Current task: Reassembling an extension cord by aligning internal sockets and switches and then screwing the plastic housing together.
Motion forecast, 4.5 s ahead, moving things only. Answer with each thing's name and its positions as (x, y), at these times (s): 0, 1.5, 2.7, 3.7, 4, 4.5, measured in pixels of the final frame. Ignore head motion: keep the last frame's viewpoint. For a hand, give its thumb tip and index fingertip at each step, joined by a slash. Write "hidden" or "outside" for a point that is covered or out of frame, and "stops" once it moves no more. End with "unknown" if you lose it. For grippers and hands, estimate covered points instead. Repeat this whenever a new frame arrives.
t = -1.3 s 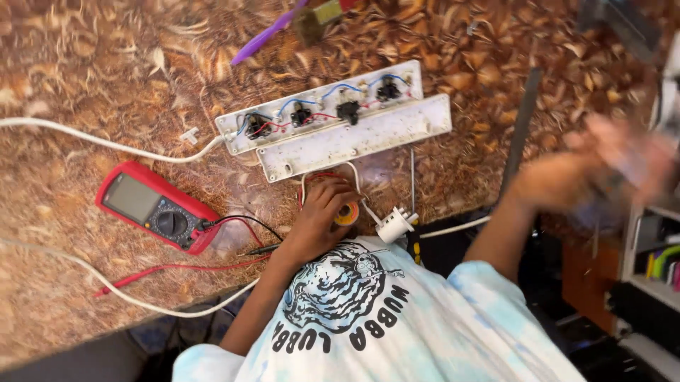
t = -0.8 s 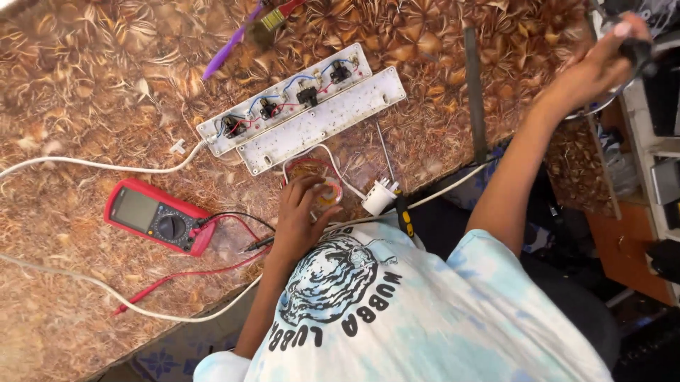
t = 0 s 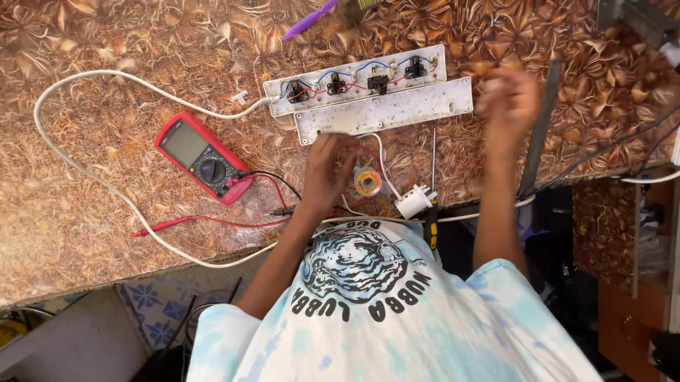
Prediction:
small black switch: (378, 83) (380, 74) (376, 66) (383, 75) stops
left hand: (358, 150)/(358, 142) (371, 81)/(365, 73) (376, 69)/(358, 79) (375, 90)/(357, 63) stops
right hand: (503, 74)/(506, 71) (391, 77)/(393, 71) (381, 80)/(387, 68) (384, 82)/(379, 56) stops

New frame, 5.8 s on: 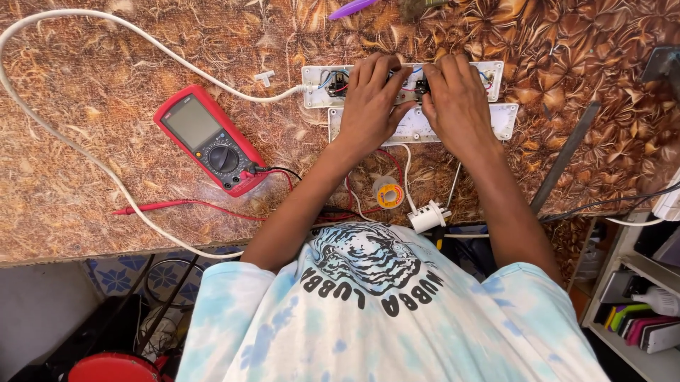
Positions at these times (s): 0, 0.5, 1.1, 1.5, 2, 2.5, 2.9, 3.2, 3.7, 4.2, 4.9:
white plastic back cover: (422, 124) (422, 124) (422, 124) (422, 124) (422, 124) (423, 125) (423, 126) (411, 135) stops
left hand: (420, 104)/(408, 71) (424, 94)/(418, 73) (424, 92)/(426, 70) (421, 92)/(427, 74) (426, 92)/(428, 71) (373, 150)/(366, 135) (352, 156)/(353, 153) (346, 160)/(345, 157) (395, 118)/(398, 100) (422, 109)/(415, 78) (424, 104)/(419, 96)
right hand: (425, 95)/(428, 64) (427, 97)/(427, 61) (442, 97)/(432, 79) (452, 99)/(431, 85) (461, 132)/(474, 98) (493, 149)/(506, 113) (498, 152)/(506, 120) (494, 145)/(493, 116) (427, 105)/(431, 71) (426, 107)/(427, 75) (438, 88)/(430, 81)

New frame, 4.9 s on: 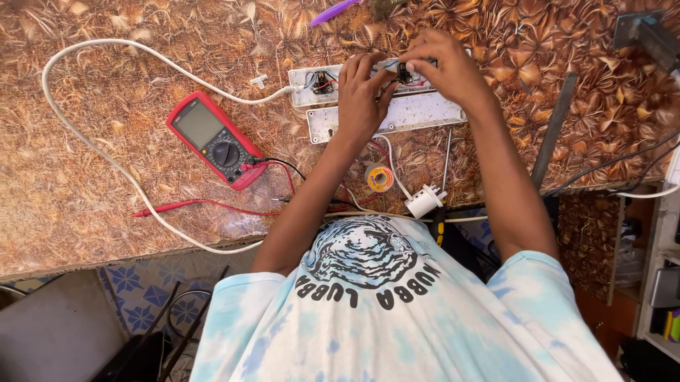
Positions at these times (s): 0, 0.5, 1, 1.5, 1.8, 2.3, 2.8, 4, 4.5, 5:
white power strip body with sockets and cord: (380, 77) (380, 79) (377, 82) (381, 80) (381, 81) (380, 82) (381, 83) (379, 92) (374, 93) (381, 86)
white plastic back cover: (394, 114) (394, 114) (394, 114) (394, 114) (394, 114) (395, 119) (400, 116) (380, 74) (377, 79) (379, 80)
left hand: (399, 84)/(395, 79) (400, 84)/(395, 77) (399, 85)/(394, 79) (399, 86)/(394, 79) (398, 86)/(393, 79) (395, 92)/(392, 78) (339, 148)/(336, 137) (286, 80)/(284, 72) (304, 108)/(287, 63) (307, 108)/(294, 61)
right hand: (409, 66)/(401, 61) (406, 62)/(408, 62) (406, 65)/(408, 66) (406, 67)/(408, 65) (423, 79)/(418, 61) (432, 107)/(437, 95) (442, 131)/(444, 128) (408, 100)/(411, 47) (408, 103)/(408, 52) (396, 109)/(394, 55)

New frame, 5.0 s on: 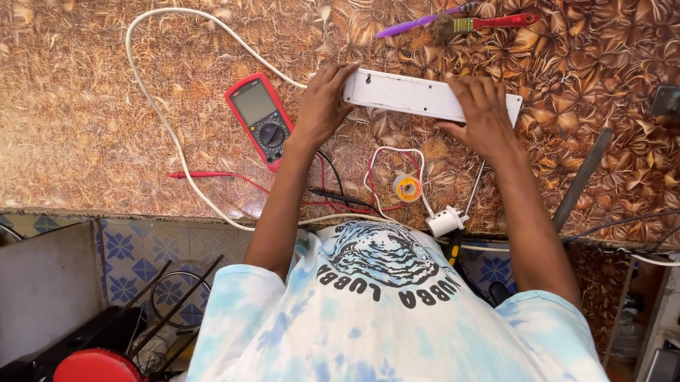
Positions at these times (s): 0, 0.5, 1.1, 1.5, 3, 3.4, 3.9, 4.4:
white power strip body with sockets and cord: (430, 103) (441, 104) (432, 152) (432, 154) (398, 137) (392, 141) (403, 133) (400, 141)
white plastic back cover: (430, 97) (446, 97) (436, 145) (427, 148) (398, 140) (393, 143) (400, 151) (397, 153)
left hand: (356, 109)/(356, 63) (372, 130)/(343, 96) (390, 174)/(376, 119) (384, 178)/(375, 119) (370, 116)/(353, 81) (351, 121)/(341, 78) (319, 128)/(308, 75) (297, 117)/(336, 95)
right hand: (439, 128)/(449, 77) (450, 135)/(475, 78) (469, 178)/(482, 126) (471, 177)/(478, 132) (434, 188)/(450, 125) (459, 155)/(467, 160) (533, 158)/(508, 162) (492, 209)/(498, 185)

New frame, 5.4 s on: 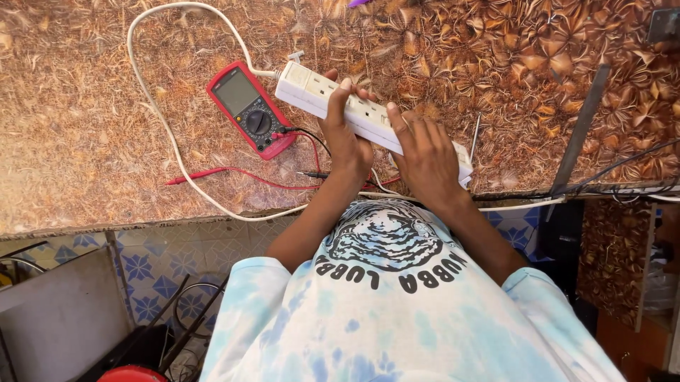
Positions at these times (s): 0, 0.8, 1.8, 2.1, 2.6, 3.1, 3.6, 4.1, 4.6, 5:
white power strip body with sockets and cord: (372, 115) (385, 94) (356, 96) (364, 99) (364, 102) (364, 97) (362, 101) (362, 96) stops
white plastic back cover: (369, 131) (379, 104) (354, 100) (362, 104) (362, 106) (363, 101) stops
black and yellow screwdriver: (472, 159) (472, 159) (472, 159) (472, 159) (472, 159) (472, 159) (468, 187) (528, 160) (489, 149) (488, 149)
left hand: (351, 83)/(336, 70) (360, 87)/(373, 49) (339, 85)/(340, 55) (350, 86)/(354, 59) (352, 86)/(355, 60) (340, 78)/(344, 56) (344, 73)/(343, 60) (362, 92)/(354, 68) (369, 96)/(361, 68) (369, 95)/(362, 68)
right hand: (393, 149)/(394, 104) (403, 113)/(390, 114) (472, 93)/(468, 89) (391, 104)/(393, 98) (385, 99)/(389, 96) (483, 140)/(490, 143) (461, 207)/(473, 206) (577, 195)/(612, 188) (531, 178)/(555, 174) (530, 177)/(554, 175)

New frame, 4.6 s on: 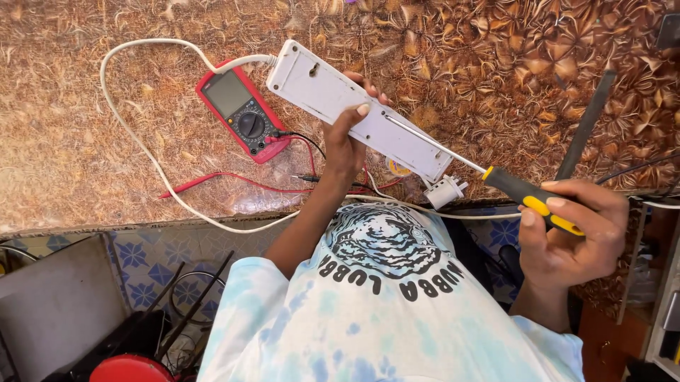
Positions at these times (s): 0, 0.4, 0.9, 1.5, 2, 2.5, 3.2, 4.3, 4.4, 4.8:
white power strip body with sockets and cord: (362, 108) (363, 109) (361, 111) (360, 102) (369, 105) (362, 103) (363, 94) (369, 90) stops
white plastic back cover: (362, 114) (363, 113) (364, 116) (364, 109) (373, 111) (370, 108) (367, 102) (373, 94) stops
black and yellow screwdriver: (490, 174) (489, 173) (487, 176) (501, 158) (525, 153) (518, 149) (526, 143) (596, 124) (594, 125) (579, 123)
left hand: (367, 108)/(359, 78) (367, 108)/(360, 78) (375, 113)/(366, 83) (379, 106)/(366, 74) (390, 108)/(377, 75) (387, 106)/(373, 71) (384, 99)/(364, 65) (394, 87)/(367, 52) stops
right hand: (532, 207)/(557, 205) (531, 206)/(555, 205) (530, 207)/(551, 205) (539, 202)/(579, 173) (593, 187)/(602, 151) (576, 202)/(627, 142) (561, 180)/(619, 139) (599, 171)/(647, 98) (632, 148)/(665, 107) (622, 141)/(648, 113)

